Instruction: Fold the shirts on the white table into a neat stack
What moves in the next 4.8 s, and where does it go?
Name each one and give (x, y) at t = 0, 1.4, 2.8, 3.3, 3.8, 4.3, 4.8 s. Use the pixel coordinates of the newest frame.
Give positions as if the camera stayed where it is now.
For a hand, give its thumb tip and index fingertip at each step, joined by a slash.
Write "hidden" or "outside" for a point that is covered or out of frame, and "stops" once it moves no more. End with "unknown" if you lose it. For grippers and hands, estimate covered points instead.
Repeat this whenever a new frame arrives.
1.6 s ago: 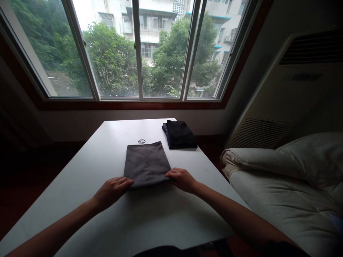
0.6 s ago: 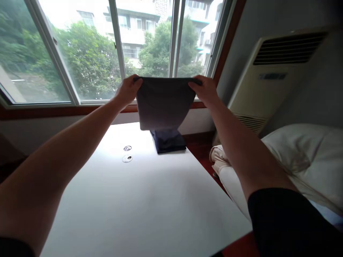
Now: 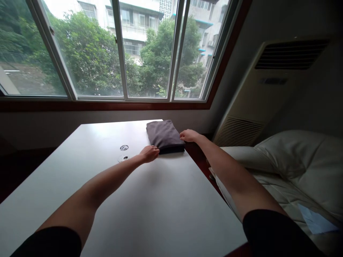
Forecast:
left hand: (158, 154)/(157, 156) (147, 157)/(150, 155) (117, 185)/(116, 171) stops
right hand: (181, 140)/(180, 140) (165, 148)/(167, 140) (128, 181)/(127, 172) (127, 182)/(126, 172) unknown

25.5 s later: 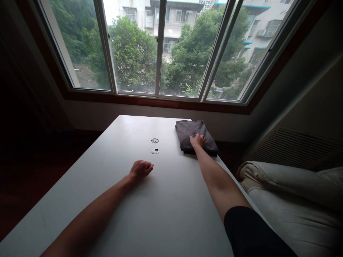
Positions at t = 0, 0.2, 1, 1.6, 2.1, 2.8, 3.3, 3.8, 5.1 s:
gray garment: (195, 136) (195, 136) (148, 165) (147, 185) (139, 187) (131, 182) (119, 171) hidden (85, 164)
black garment: hidden hidden (197, 139) (197, 139) (197, 139) (197, 139) (198, 139) (196, 136) (158, 197)
left hand: (153, 165)/(147, 173) (152, 165)/(147, 172) (130, 143)/(135, 145) (157, 174)/(162, 167) (139, 213)/(136, 209) (158, 180)/(157, 163) (138, 159)/(138, 151) unknown
right hand: (192, 136)/(195, 136) (194, 136)/(194, 136) (164, 147)/(164, 149) (158, 148)/(164, 144) (160, 144)/(163, 142) (154, 137)/(154, 136) (189, 134)/(194, 133) (197, 136)/(197, 135) (151, 159)/(152, 156)

